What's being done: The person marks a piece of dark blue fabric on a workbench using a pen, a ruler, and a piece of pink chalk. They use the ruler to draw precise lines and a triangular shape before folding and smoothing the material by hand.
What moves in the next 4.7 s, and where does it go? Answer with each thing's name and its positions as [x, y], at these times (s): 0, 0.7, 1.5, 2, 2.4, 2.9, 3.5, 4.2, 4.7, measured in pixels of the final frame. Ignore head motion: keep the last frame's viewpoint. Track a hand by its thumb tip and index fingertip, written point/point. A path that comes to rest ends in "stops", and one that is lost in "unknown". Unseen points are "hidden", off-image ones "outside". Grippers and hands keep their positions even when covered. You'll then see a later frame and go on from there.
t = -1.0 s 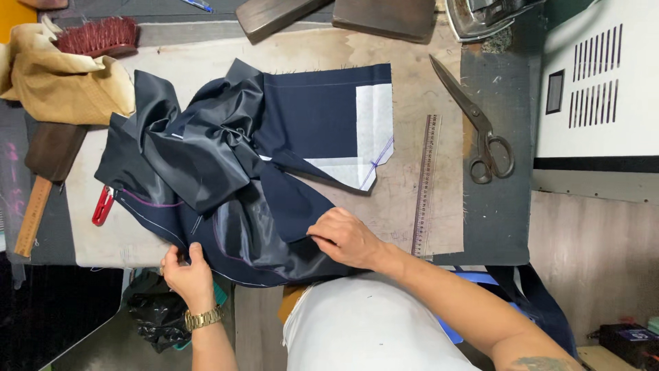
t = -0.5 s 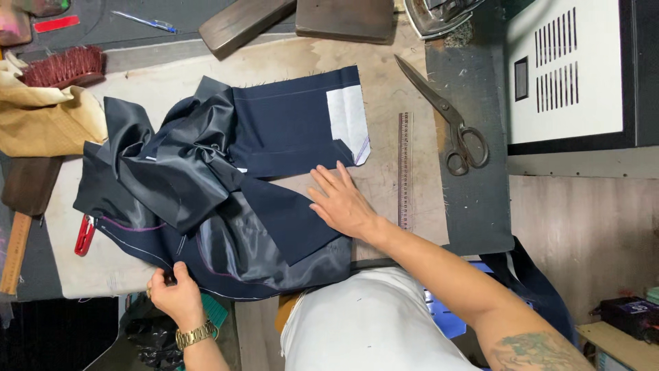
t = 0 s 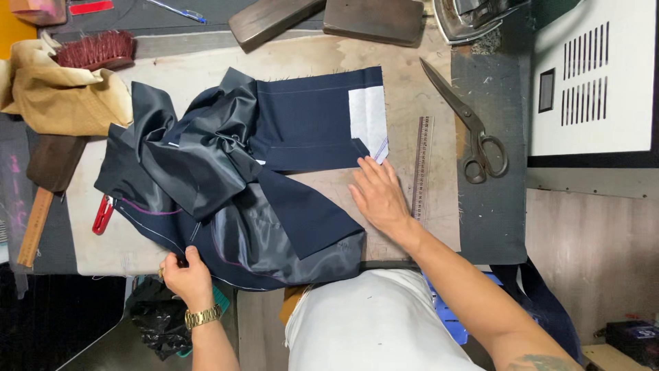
dark blue lined garment: [237, 183] [233, 183] [229, 177] [233, 171] [233, 167] [237, 182] [242, 168] [231, 181] [246, 240]
left hand: [189, 249]/[185, 260] [187, 248]/[182, 263] [304, 186]/[306, 173] [339, 166]/[328, 135] [327, 171]/[321, 164] [272, 129]/[270, 131] [339, 148]/[336, 144] [326, 201]/[340, 187] [279, 216]/[283, 206]
right hand: [351, 187]/[354, 173] [391, 151]/[409, 137] [383, 142]/[397, 135] [385, 141]/[395, 135] [373, 154]/[362, 148] [336, 184]/[346, 197] [375, 168]/[376, 172] [356, 201]/[354, 159] [361, 229]/[354, 202]

